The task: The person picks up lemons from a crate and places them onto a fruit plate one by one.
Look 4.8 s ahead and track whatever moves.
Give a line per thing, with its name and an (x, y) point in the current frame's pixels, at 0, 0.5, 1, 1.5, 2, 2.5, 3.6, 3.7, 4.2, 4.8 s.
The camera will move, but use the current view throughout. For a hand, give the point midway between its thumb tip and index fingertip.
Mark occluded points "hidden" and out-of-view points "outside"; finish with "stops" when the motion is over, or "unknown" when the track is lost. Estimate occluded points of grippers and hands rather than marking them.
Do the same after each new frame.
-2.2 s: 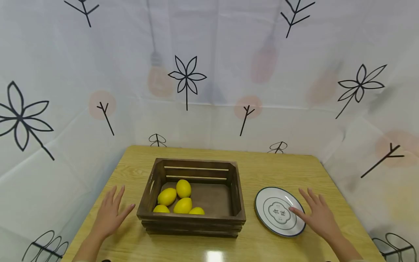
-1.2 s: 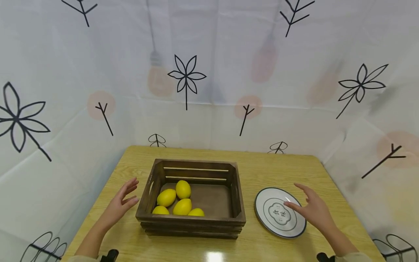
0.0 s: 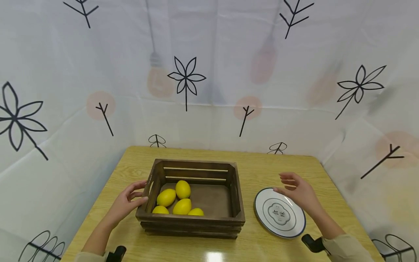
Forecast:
right hand: (283, 181) (274, 176) (266, 170) (259, 167) (249, 163) (242, 162) (219, 157) (219, 157) (209, 158) (195, 165)

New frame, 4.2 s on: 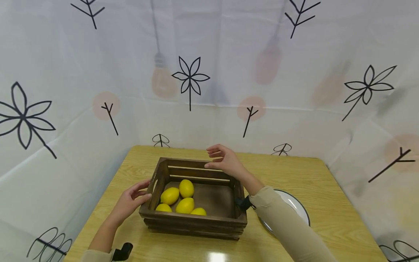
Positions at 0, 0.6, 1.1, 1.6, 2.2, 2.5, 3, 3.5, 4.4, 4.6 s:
yellow lemon: (198, 213) (198, 213) (198, 213) (198, 213) (197, 212) (200, 213) (196, 207) (191, 192) (199, 173) (203, 171)
right hand: (212, 158) (198, 165) (191, 180) (195, 202) (199, 217) (203, 218) (200, 208) (194, 191) (205, 174) (210, 172)

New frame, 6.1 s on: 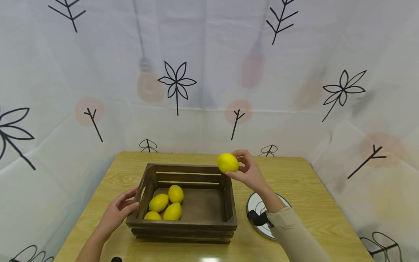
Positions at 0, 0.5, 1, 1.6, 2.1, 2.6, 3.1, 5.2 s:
yellow lemon: (228, 163) (237, 164) (247, 165) (250, 175) (256, 187) (261, 190) (266, 195) (259, 220)
right hand: (235, 165) (247, 163) (258, 164) (265, 171) (269, 176) (271, 182) (274, 188) (277, 194)

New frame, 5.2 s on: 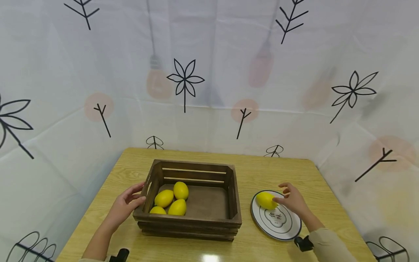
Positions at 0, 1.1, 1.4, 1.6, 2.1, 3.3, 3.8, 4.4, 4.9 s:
right hand: (282, 194) (269, 181) (264, 178) (261, 176) (252, 172) (233, 161) (227, 155) (216, 152) (206, 156)

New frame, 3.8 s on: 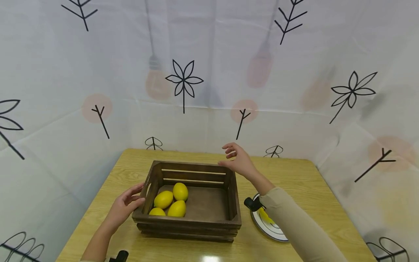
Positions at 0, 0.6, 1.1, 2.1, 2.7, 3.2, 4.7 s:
yellow lemon: (180, 191) (180, 191) (180, 191) (180, 191) (180, 191) (179, 190) (169, 191)
right hand: (226, 156) (215, 153) (206, 157) (194, 168) (185, 179) (183, 188) (172, 191)

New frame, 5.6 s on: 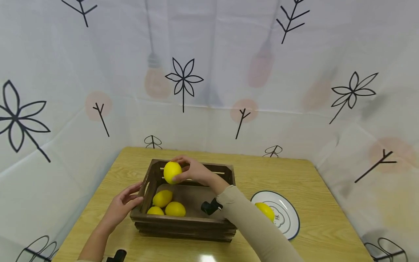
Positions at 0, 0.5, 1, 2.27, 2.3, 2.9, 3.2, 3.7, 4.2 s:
yellow lemon: (173, 172) (179, 167) (193, 163) (228, 162) (229, 162) (243, 168) (250, 173) (258, 179) (265, 187)
right hand: (177, 172) (183, 167) (196, 163) (232, 163) (233, 163) (247, 169) (253, 173) (263, 178) (270, 186)

